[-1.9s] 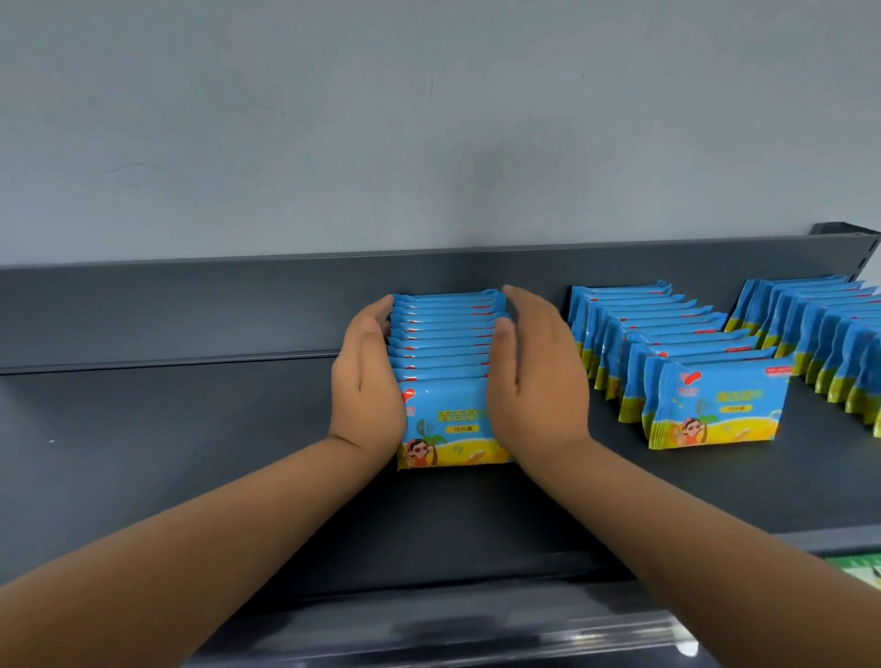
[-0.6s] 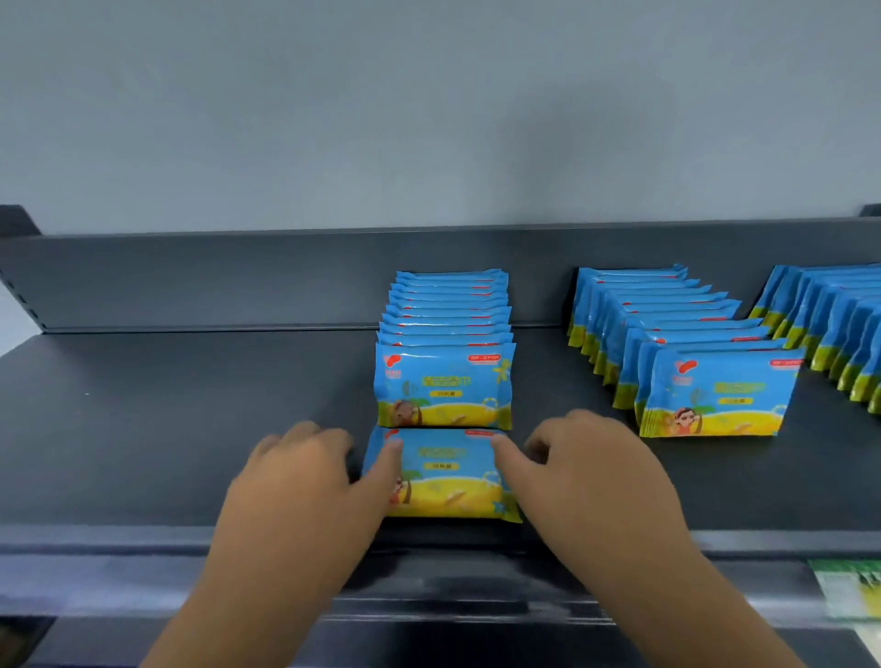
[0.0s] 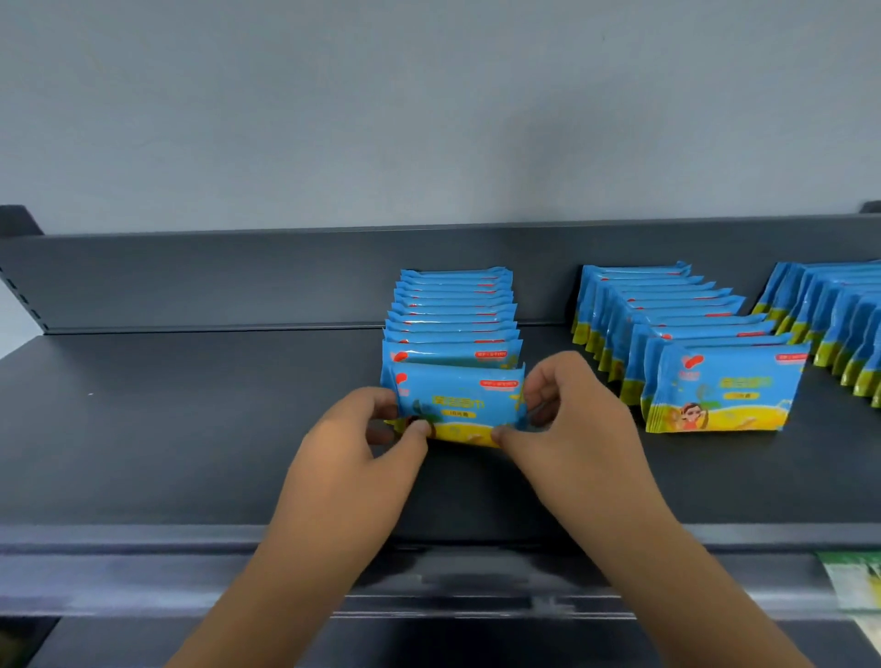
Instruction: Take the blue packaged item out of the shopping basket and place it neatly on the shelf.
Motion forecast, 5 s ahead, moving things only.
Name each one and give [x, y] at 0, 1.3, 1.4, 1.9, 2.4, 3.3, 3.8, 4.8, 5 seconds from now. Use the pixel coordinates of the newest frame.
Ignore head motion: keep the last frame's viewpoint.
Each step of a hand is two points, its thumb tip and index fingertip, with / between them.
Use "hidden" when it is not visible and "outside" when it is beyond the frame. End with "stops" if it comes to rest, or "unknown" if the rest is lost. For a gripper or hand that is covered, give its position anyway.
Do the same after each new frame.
blue and yellow wipes pack: [458, 404] [460, 400] [460, 403] [457, 403] [392, 406] stops
left hand: [419, 424]/[416, 408] [371, 305]/[424, 323] [377, 300]/[432, 314] [359, 297]/[402, 314] [569, 305]/[527, 248] [627, 304]/[658, 303] [638, 280]/[593, 295] [622, 278]/[678, 286] [616, 280]/[681, 283]
right hand: [496, 438]/[525, 402] [527, 313]/[489, 322] [522, 314]/[479, 321] [547, 308]/[545, 296] [630, 295]/[647, 256] [771, 293]/[718, 302] [769, 286]/[712, 300] [762, 283]/[710, 294] [761, 280]/[706, 295]

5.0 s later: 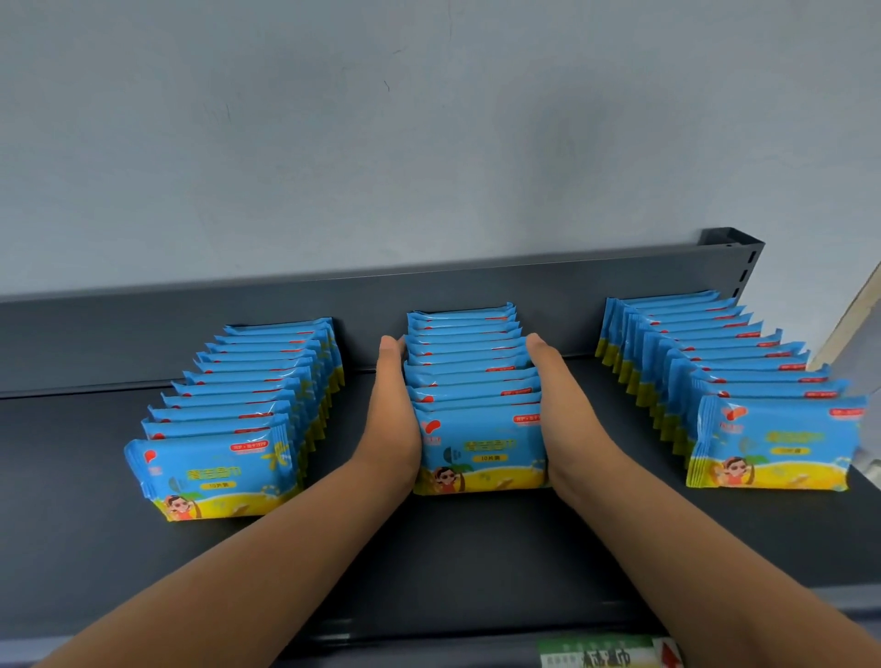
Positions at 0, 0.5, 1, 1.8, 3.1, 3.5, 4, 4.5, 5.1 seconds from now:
left hand: [398, 339]/[458, 341] [356, 339]/[400, 333] [446, 341]/[426, 298] [741, 355]/[679, 306] [690, 334]/[711, 347] [679, 333]/[705, 342] [668, 329]/[694, 337] [650, 333]/[684, 339] [641, 338]/[665, 344]
right hand: [534, 335]/[492, 350] [547, 336]/[521, 340] [496, 350]/[505, 309] [769, 346]/[747, 291] [812, 330]/[747, 340] [789, 322]/[722, 336] [780, 303]/[700, 316] [748, 311]/[692, 324] [869, 335]/[827, 347]

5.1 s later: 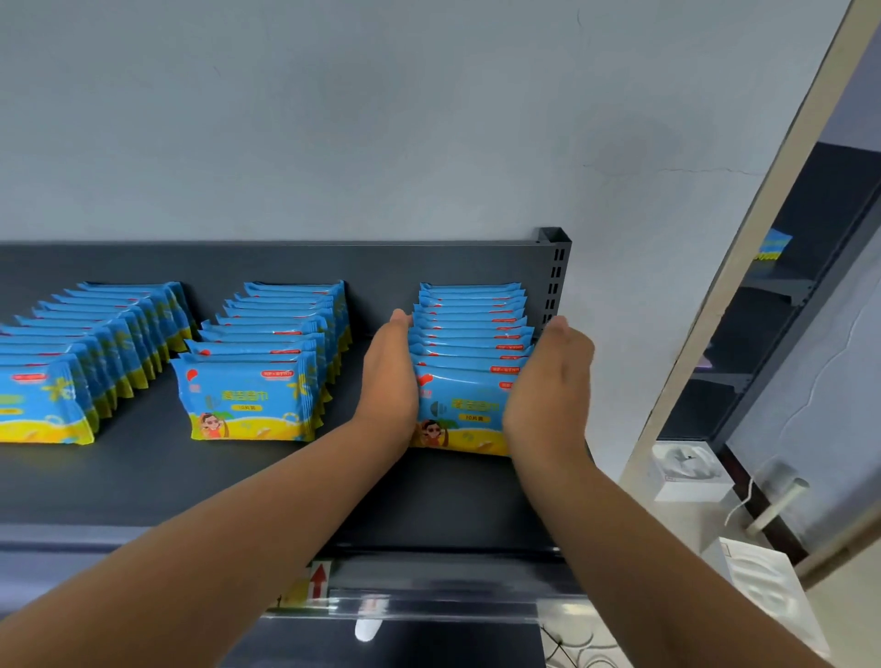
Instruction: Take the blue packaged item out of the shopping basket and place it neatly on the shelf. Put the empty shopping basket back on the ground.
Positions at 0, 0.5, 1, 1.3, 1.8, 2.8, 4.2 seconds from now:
left hand: [402, 314]/[438, 323] [406, 305]/[431, 316] [400, 347]/[359, 289] [148, 437]/[106, 378] outside outside unknown
right hand: [566, 319]/[538, 330] [550, 324]/[536, 318] [420, 350]/[430, 287] [137, 421]/[165, 336] outside outside outside

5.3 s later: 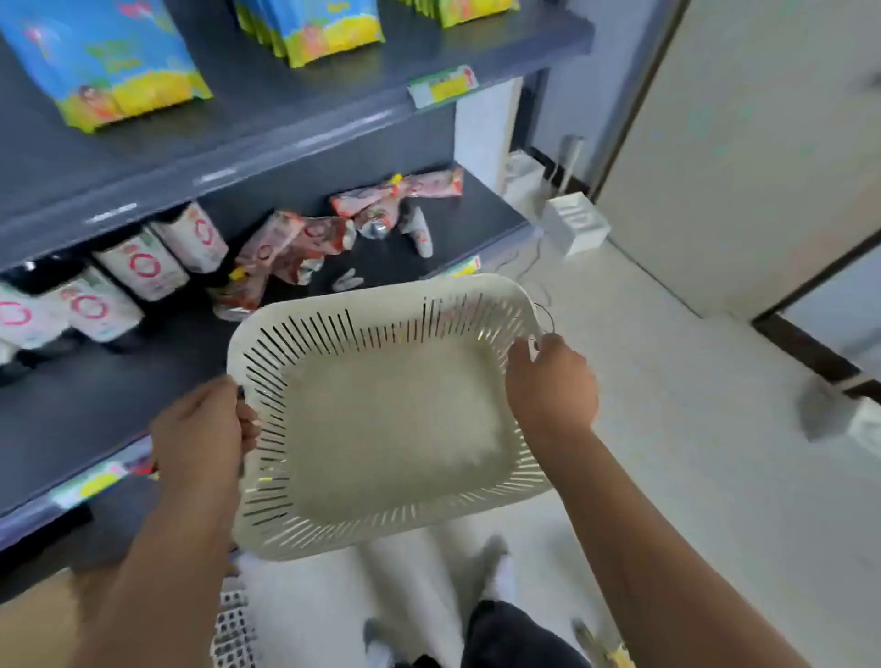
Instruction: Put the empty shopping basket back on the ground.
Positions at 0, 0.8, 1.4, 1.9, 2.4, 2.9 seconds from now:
white plastic shopping basket: [390, 417] [827, 376] outside outside outside [841, 351]
left hand: [232, 388]/[246, 389] [790, 273]/[801, 276] outside outside outside [821, 305]/[818, 310]
right hand: [529, 337]/[537, 349] outside outside outside outside outside

